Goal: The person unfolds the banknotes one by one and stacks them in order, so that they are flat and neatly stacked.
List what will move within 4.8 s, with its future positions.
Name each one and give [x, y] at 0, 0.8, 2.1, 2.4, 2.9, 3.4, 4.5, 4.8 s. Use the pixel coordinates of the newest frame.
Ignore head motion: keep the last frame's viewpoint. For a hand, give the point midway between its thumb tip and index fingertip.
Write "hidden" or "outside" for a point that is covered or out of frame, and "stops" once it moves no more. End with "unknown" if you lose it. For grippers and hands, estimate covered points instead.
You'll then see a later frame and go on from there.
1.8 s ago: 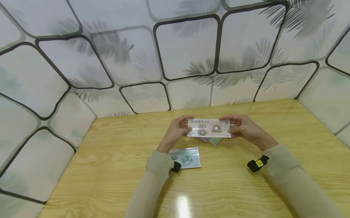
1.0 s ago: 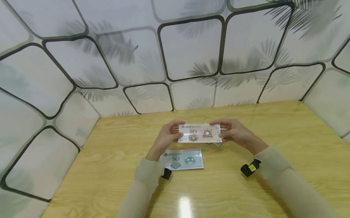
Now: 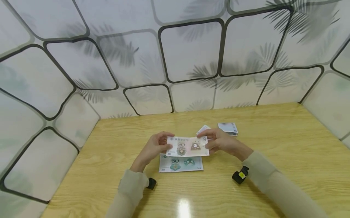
pale pink 20 banknote: [188, 147] [182, 156] [184, 158] stops
left hand: [173, 141] [168, 152] [173, 138] [177, 135] [184, 132] [192, 126] [209, 124] [212, 124]
right hand: [201, 143] [196, 152] [211, 137] [216, 133] [224, 131] [230, 128] [240, 124] [241, 124]

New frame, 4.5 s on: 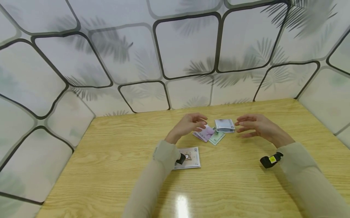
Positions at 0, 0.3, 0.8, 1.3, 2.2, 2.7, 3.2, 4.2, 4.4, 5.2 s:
blue 10 banknote: [225, 125] [225, 125] [225, 125] [226, 125] [227, 125] [226, 124] [230, 117] [223, 119] [221, 119] [217, 121]
left hand: [206, 122] [209, 121] [214, 120] [221, 121] [224, 125] [221, 114] [215, 110] [206, 113] [204, 114] [199, 116]
right hand: [237, 121] [238, 121] [238, 121] [238, 121] [236, 123] [238, 123] [238, 121] [235, 117] [231, 116] [228, 117]

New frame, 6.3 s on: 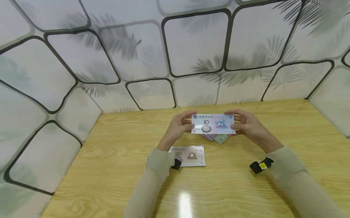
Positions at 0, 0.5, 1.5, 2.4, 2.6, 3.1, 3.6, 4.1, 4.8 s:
blue 10 banknote: [213, 124] [210, 125] [200, 130] [196, 134] [194, 136] [191, 142] [188, 146] [185, 150] [184, 154]
left hand: [195, 119] [192, 121] [183, 126] [178, 130] [177, 132] [173, 137] [171, 140] [169, 143] [166, 144]
right hand: [225, 120] [222, 121] [213, 126] [209, 129] [209, 129] [205, 135] [203, 140] [202, 143] [201, 145]

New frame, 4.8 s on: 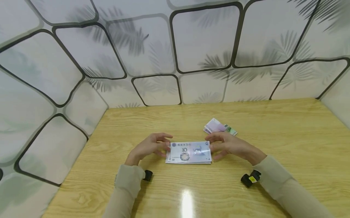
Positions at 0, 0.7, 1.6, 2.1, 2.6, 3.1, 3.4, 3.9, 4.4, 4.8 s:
left hand: [171, 142] [165, 140] [167, 137] [179, 128] [185, 124] [191, 122] [194, 122] [200, 122] [205, 123] [209, 124]
right hand: [207, 143] [208, 142] [217, 134] [231, 124] [235, 122] [234, 120] [234, 120] [233, 119] stops

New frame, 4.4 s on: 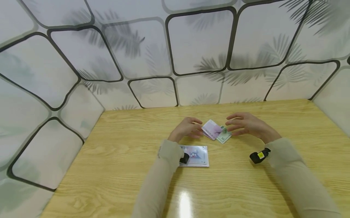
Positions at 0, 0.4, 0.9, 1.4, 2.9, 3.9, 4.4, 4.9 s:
purple 5 banknote: [212, 130] [213, 129] [218, 125] [221, 125] [215, 122] [205, 129] [200, 134] [196, 140]
left hand: [202, 125] [205, 125] [205, 124] [205, 126] [199, 118] [188, 124] [183, 130] [179, 134]
right hand: [227, 120] [227, 120] [227, 120] [228, 118] [228, 119] [221, 126] [215, 131] [210, 136]

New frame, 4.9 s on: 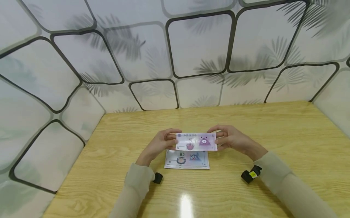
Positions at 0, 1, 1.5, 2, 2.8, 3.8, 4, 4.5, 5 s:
purple 5 banknote: [196, 142] [189, 149] [187, 149] [187, 154] [199, 153] stops
left hand: [179, 136] [173, 143] [172, 148] [169, 151] [192, 129] [205, 129] [208, 130] [215, 132] [218, 134]
right hand: [210, 137] [203, 144] [204, 145] [208, 141] [229, 124] [234, 124] [233, 124] stops

